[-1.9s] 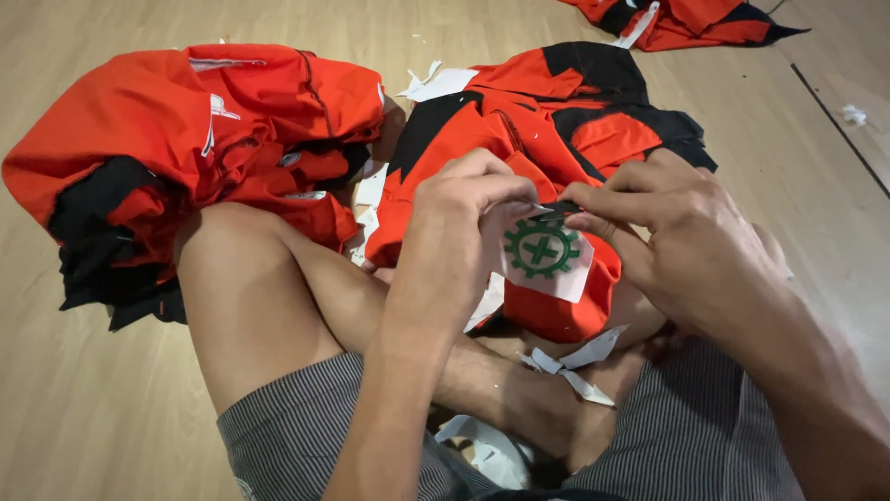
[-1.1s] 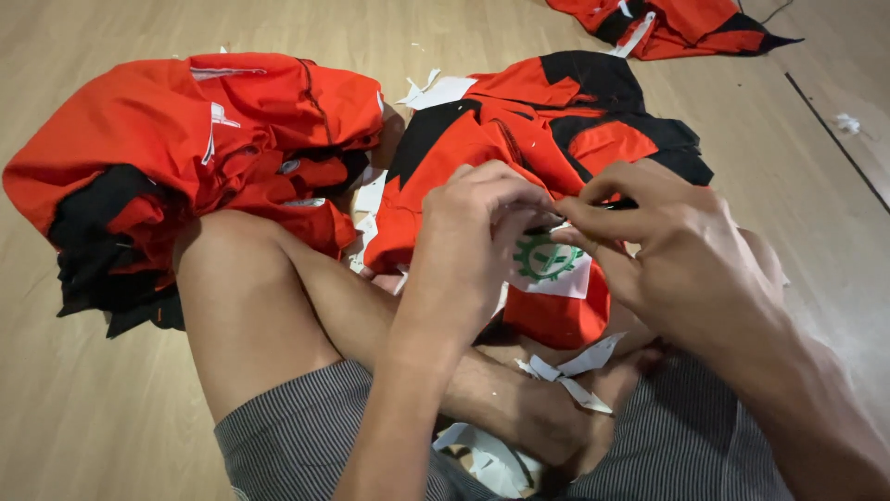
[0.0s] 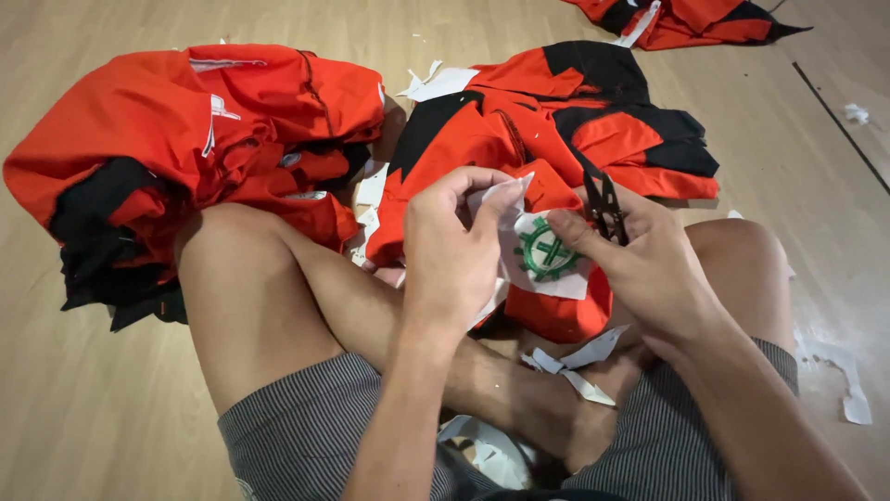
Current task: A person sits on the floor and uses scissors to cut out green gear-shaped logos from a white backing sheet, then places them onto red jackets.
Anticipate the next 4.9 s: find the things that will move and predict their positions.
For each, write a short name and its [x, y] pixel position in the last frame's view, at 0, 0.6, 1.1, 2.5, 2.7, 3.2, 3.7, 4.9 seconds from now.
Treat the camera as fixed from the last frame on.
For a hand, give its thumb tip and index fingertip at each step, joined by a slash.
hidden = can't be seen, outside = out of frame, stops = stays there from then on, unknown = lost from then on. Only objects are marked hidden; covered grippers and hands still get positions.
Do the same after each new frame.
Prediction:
black thread snips: [605, 209] [627, 198] [638, 179] [653, 180] [629, 182] [578, 197] [579, 201] [582, 252]
red and black jacket with green gear logo on white backing: [549, 230] [558, 229] [546, 223] [548, 223] [547, 222] [542, 225] [542, 227] [532, 240]
left hand: [514, 194]/[515, 192] [453, 182]/[477, 198] [501, 206]/[496, 197] [546, 220]/[543, 193] [532, 208]/[539, 187] [532, 210]/[535, 182] [535, 211]/[541, 184] [501, 230]/[515, 212]
right hand: [559, 223]/[556, 212] [581, 196]/[586, 219] [593, 200]/[578, 173] [576, 209]/[581, 198] [584, 198]/[572, 171] [590, 227]/[573, 190] [591, 222]/[578, 190] [549, 253]/[552, 224]

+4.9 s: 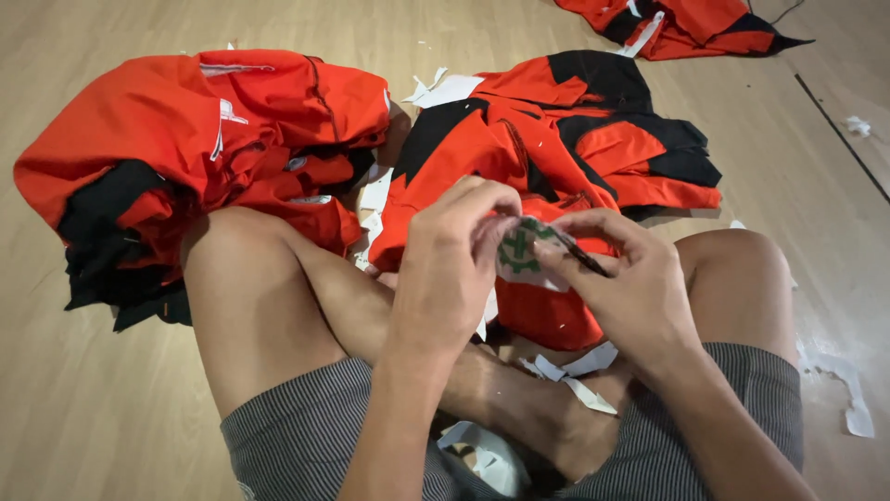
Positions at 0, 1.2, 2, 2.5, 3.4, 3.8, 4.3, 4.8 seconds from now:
black thread snips: [584, 257] [648, 220] [624, 216] [601, 243] [575, 257] [561, 260] [561, 241] [551, 237]
red and black jacket with green gear logo on white backing: [534, 245] [535, 230] stops
left hand: [503, 235]/[517, 217] [536, 225]/[532, 209] [533, 221]/[533, 201] [526, 189]/[514, 189] [511, 186]/[518, 194] [529, 199]/[530, 201] [520, 198]/[533, 195] [519, 214]/[530, 213]
right hand: [551, 258]/[554, 229] [578, 211]/[577, 194] [561, 206]/[561, 187] [547, 232]/[559, 228] [563, 271]/[572, 236] [547, 267]/[565, 237] [558, 260]/[570, 226] [548, 261]/[559, 229]

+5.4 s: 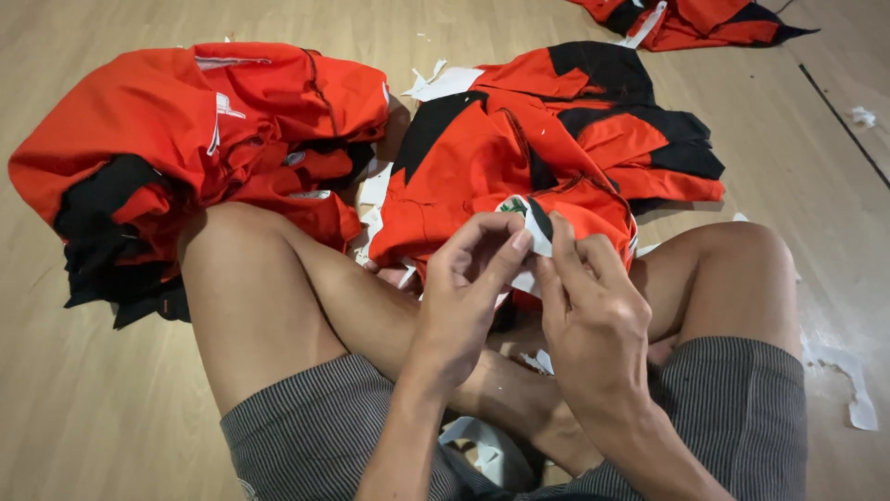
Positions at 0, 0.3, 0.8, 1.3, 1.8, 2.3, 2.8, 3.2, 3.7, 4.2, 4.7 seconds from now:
black thread snips: [544, 227] [539, 229] [536, 235] [600, 231] [594, 220] [607, 223] [596, 209] [577, 211] [576, 219] [591, 191] [560, 206]
red and black jacket with green gear logo on white backing: [520, 216] [517, 217] [516, 221] [522, 242] [532, 238] [536, 248] [526, 242] [526, 233] [527, 235] [523, 229] [515, 224]
left hand: [522, 243]/[531, 230] [524, 255]/[529, 245] [527, 281]/[525, 273] [503, 260]/[495, 269] [546, 247]/[515, 175] [545, 248]/[532, 222] [529, 232]/[535, 222] [517, 220]/[527, 207] [526, 225]/[534, 211] [517, 214]/[524, 203] [511, 210]/[516, 190]
right hand: [544, 263]/[549, 220] [545, 270]/[547, 222] [547, 285]/[542, 224] [543, 247]/[566, 235] [566, 231]/[551, 225] [560, 232]/[563, 211] [555, 229]/[552, 216] [577, 229]/[561, 196] [571, 233]/[559, 215] [603, 196]/[569, 214] [569, 229]/[562, 201]

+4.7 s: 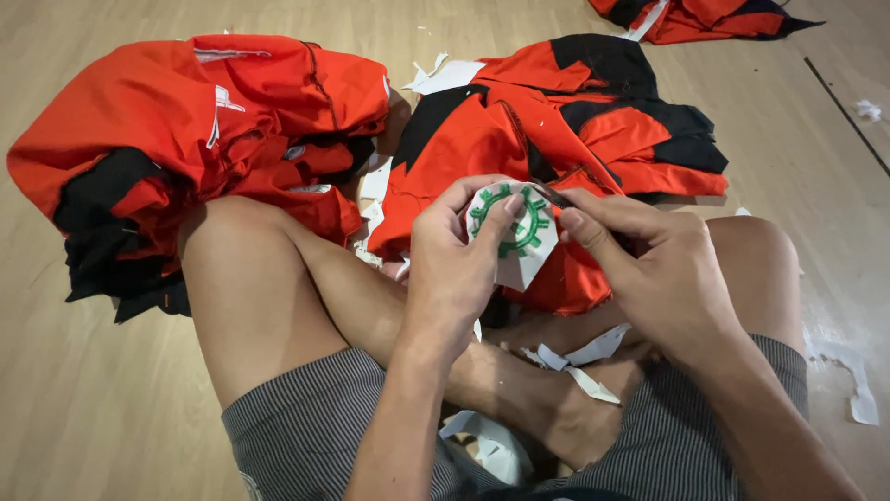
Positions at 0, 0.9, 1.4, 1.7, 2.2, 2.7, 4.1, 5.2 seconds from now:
black thread snips: [563, 203] [566, 207] [567, 207] [563, 205] [568, 211] [610, 213] [624, 202] [572, 203]
left hand: [514, 207]/[519, 187] [525, 207]/[527, 189] [527, 208]/[531, 189] [529, 209]/[534, 190] [531, 217]/[536, 204] [525, 205]/[524, 185] [537, 197]/[529, 185] [532, 208]/[543, 198]
right hand: [571, 226]/[565, 198] [571, 229]/[568, 201] [575, 230]/[571, 204] [575, 226]/[569, 204] [578, 231]/[575, 205] [558, 224]/[564, 219] [562, 202]/[563, 197] [578, 224]/[563, 195]

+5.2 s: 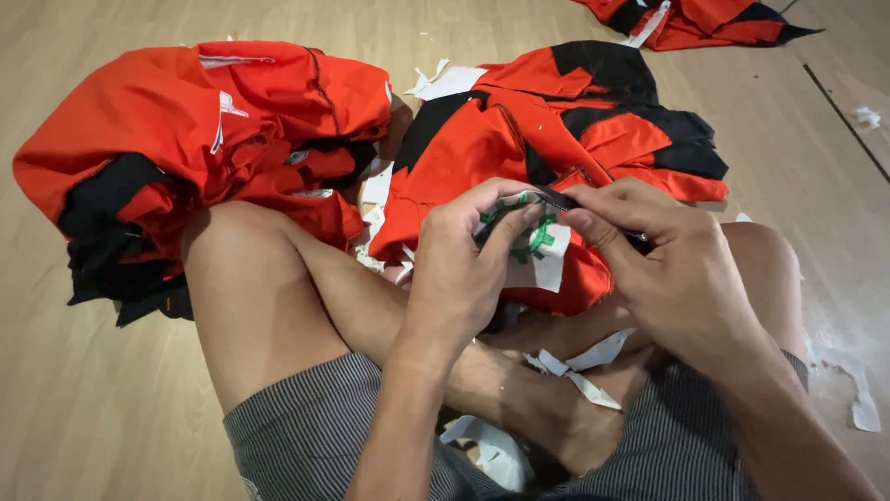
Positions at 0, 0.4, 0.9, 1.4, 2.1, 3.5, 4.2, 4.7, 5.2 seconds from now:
black thread snips: [573, 207] [571, 207] [615, 177] [595, 231] [682, 198] [585, 205] [575, 203] [548, 221] [556, 205]
red and black jacket with green gear logo on white backing: [533, 230] [532, 230] [521, 221] [515, 210] [534, 226] [522, 225] [530, 229] [530, 240] [532, 230]
left hand: [532, 213]/[543, 202] [532, 214]/[542, 206] [515, 202]/[516, 197] [512, 191]/[520, 167] [520, 211]/[519, 199] [492, 201]/[499, 192] [503, 212]/[506, 212] [507, 229]/[511, 224] [509, 200]/[517, 201]
right hand: [579, 228]/[563, 199] [577, 227]/[562, 201] [637, 175]/[590, 177] [545, 232]/[560, 223] [611, 214]/[589, 191] [541, 221]/[538, 220] [569, 219]/[549, 177] [560, 245]/[541, 213] [570, 228]/[552, 195]

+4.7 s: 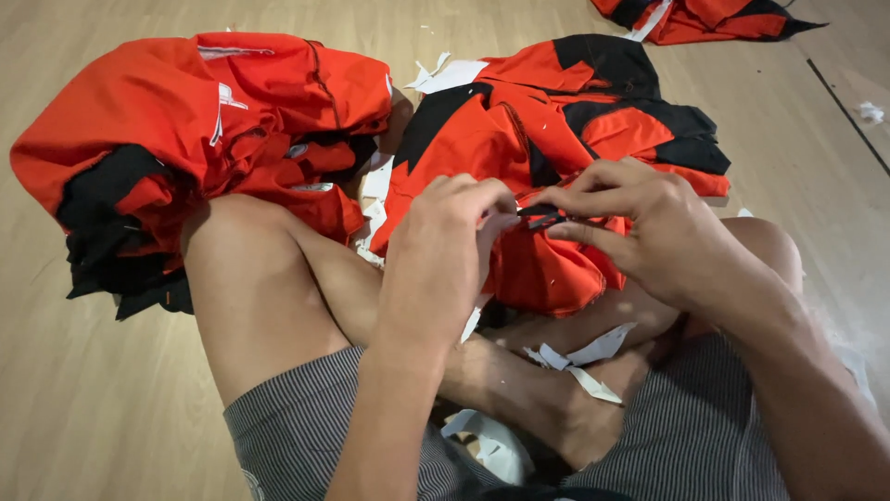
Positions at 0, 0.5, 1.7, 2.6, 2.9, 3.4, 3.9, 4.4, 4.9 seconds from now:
black thread snips: [549, 216] [558, 199] [555, 195] [552, 191] [547, 185] [543, 187] [536, 186] [544, 182] [546, 179]
left hand: [508, 223]/[513, 217] [510, 194]/[519, 195] [517, 199]/[516, 197] [523, 192]/[515, 191] [522, 187]/[512, 186] [524, 188]/[515, 187] [527, 176]/[524, 180] [505, 192]/[505, 190] [517, 185]/[518, 176]
right hand: [561, 240]/[543, 208] [572, 222]/[554, 190] [568, 215]/[550, 190] [561, 211]/[545, 193] [554, 206]/[540, 183] [552, 204]/[540, 189] [546, 200]/[540, 186] [547, 199]/[534, 180] [555, 197]/[538, 177]

